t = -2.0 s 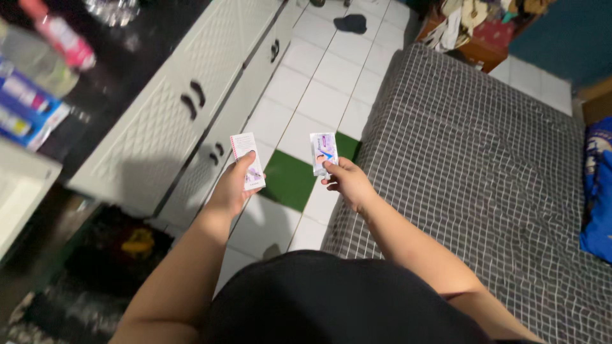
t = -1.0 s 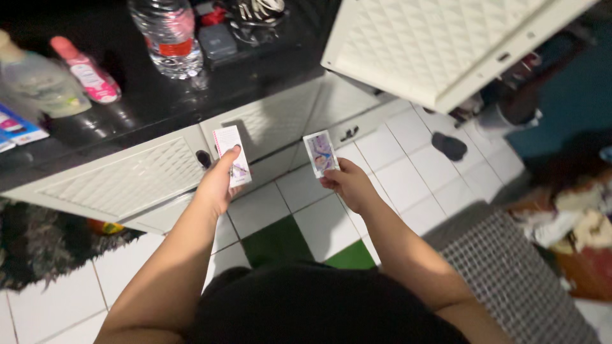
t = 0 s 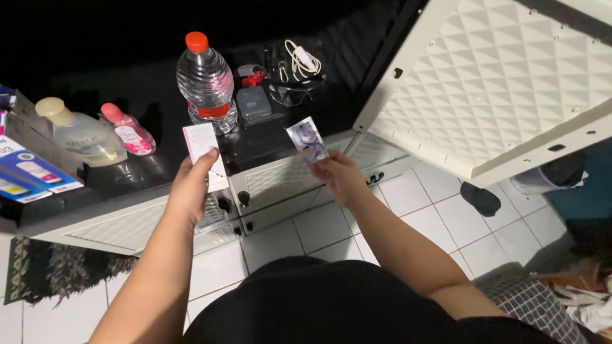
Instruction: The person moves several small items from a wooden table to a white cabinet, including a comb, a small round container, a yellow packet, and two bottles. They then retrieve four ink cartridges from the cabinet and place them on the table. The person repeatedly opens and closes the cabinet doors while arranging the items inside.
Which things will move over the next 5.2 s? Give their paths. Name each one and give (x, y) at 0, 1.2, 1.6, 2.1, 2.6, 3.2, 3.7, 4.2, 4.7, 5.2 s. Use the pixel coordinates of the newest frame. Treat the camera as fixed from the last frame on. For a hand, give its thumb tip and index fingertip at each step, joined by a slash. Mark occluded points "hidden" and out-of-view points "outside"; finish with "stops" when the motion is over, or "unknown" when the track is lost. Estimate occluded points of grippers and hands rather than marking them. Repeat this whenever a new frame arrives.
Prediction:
small white and purple box: (206, 157) (223, 147) (222, 147) (218, 149) (223, 142) (222, 147) (218, 148) stops
flat white and purple sachet: (308, 140) (309, 84) (304, 86) hidden hidden hidden hidden hidden hidden hidden
metal nail clipper: (214, 173) (230, 164) (229, 166) (228, 169) (231, 164) (236, 157) (258, 145) (306, 114) (297, 109) (294, 111)
left hand: (211, 153)/(213, 151) (230, 142)/(227, 148) (229, 142)/(226, 148) (224, 146)/(220, 150) (225, 141)/(224, 153) (205, 138)/(213, 149) (209, 138)/(217, 147) (206, 139)/(216, 150) (207, 137)/(214, 145) (206, 137)/(212, 145)
right hand: (322, 161)/(322, 155) (325, 84)/(324, 81) (323, 81)/(316, 81) (253, 166)/(250, 153) (232, 172)/(236, 147) (235, 169)/(237, 151) (262, 150)/(265, 141) (308, 118)/(311, 110) (300, 117)/(301, 107) (297, 119)/(299, 112)

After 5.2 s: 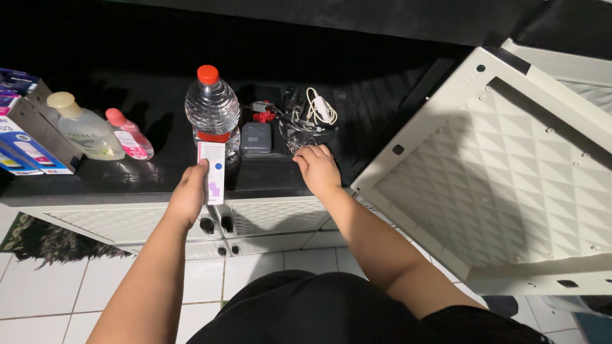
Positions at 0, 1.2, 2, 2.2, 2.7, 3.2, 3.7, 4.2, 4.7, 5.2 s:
small white and purple box: (211, 172) (242, 195) (306, 157) (330, 156) (337, 159) (341, 154) (341, 156) (336, 163) (291, 133) (281, 129)
left hand: (202, 161)/(210, 169) (237, 192)/(234, 185) (265, 201)/(259, 183) (271, 200)/(263, 182) (271, 196)/(262, 181) (332, 182)/(322, 153) (333, 177)/(324, 154) (295, 177)/(290, 167) (261, 181)/(253, 166) (259, 183)/(248, 160)
right hand: (294, 159)/(297, 153) (254, 187)/(256, 160) (315, 161)/(317, 138) (333, 162)/(335, 139) (340, 162)/(342, 136) (364, 168)/(365, 138) (341, 163)/(347, 126) (336, 168)/(339, 144) (295, 138)/(296, 108) (287, 131)/(286, 103)

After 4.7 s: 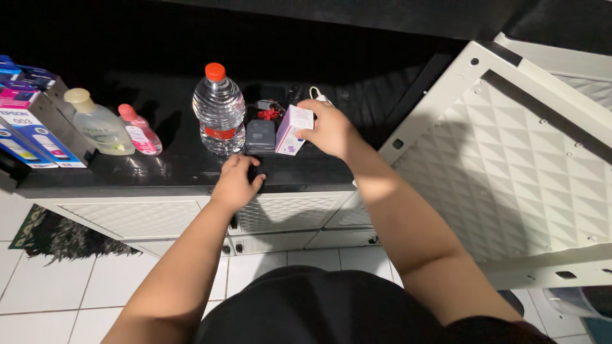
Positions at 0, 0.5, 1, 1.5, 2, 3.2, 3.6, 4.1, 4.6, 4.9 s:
small white and purple box: (294, 130) (285, 126) (284, 126) (286, 126) (284, 126) (280, 125) (281, 132) stops
left hand: (263, 178)/(256, 163) (261, 180)/(251, 157) (264, 179)/(243, 149) (265, 179)/(244, 151) (263, 179)/(243, 152) (262, 178)/(233, 144) (231, 167)/(206, 154) (235, 172)/(206, 142) (217, 176)/(193, 151) (174, 210)/(152, 193)
right hand: (297, 136)/(299, 106) (289, 129)/(289, 101) (286, 127)/(285, 99) (290, 137)/(292, 93) (287, 135)/(291, 102) (283, 139)/(295, 95) (286, 129)/(306, 95) (263, 167)/(265, 149) (239, 192)/(237, 176) (196, 219)/(191, 205)

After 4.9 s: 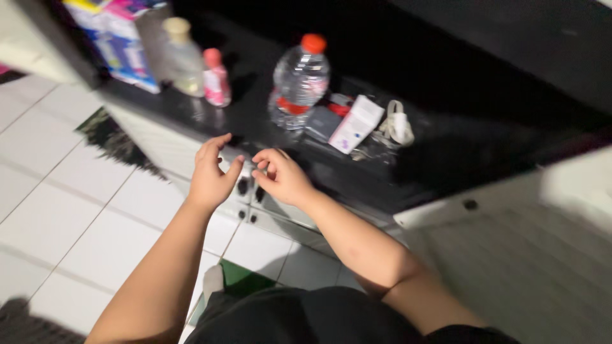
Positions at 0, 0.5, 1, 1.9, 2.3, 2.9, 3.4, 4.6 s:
left hand: (240, 159)/(229, 136) (85, 227)/(65, 214) outside outside outside outside outside outside
right hand: (255, 176)/(256, 161) (143, 199)/(140, 187) outside outside outside outside outside outside

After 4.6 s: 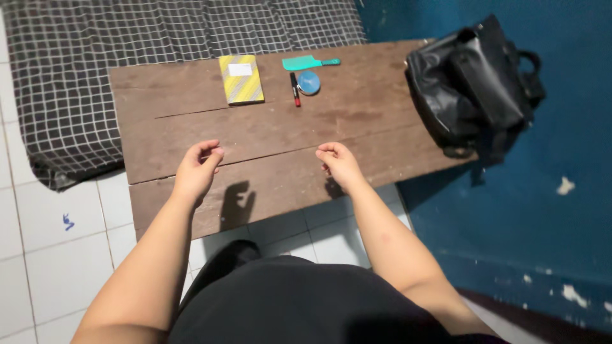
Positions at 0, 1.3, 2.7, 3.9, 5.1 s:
teal comb: (310, 63) (310, 63) (280, 160) (252, 178) (266, 218)
black and red cosmetic pen: (295, 89) (295, 89) (295, 89) (254, 196) (259, 222)
round blue container: (308, 83) (308, 83) (308, 83) (343, 122) (280, 232)
left hand: (219, 152)/(216, 145) (240, 171)/(233, 168) (281, 166)/(282, 165) (260, 186)/(258, 183) (267, 217)/(273, 217)
right hand: (318, 153)/(320, 150) (349, 117)/(350, 101) (323, 151)/(323, 137) (341, 127)/(347, 112) (289, 194)/(293, 170)

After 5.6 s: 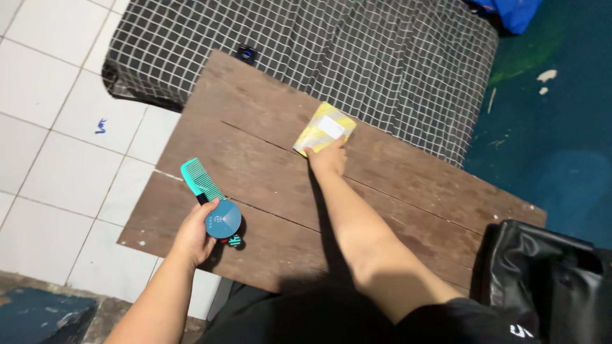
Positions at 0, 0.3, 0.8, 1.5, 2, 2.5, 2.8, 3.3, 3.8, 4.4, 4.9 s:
teal comb: (208, 196) (192, 194) (203, 193) (152, 202) outside outside outside outside outside outside outside
black and red cosmetic pen: (204, 201) (188, 199) (199, 191) (155, 193) (2, 200) outside outside outside outside outside outside
round blue container: (223, 219) (208, 217) (215, 220) (161, 238) (14, 239) outside outside outside outside outside outside
yellow striped notebook: (324, 132) (327, 149) (275, 182) (203, 193) (103, 179) outside outside outside outside outside outside
left hand: (214, 200)/(218, 200) (199, 198)/(204, 197) (210, 197)/(218, 194) (161, 211)/(185, 202) (5, 210)/(43, 198) outside outside outside outside outside outside
right hand: (305, 150)/(346, 137) (310, 162)/(334, 158) (288, 192)/(283, 184) (231, 190)/(243, 163) (128, 160)/(131, 159) (15, 127)/(15, 130) outside outside outside outside outside

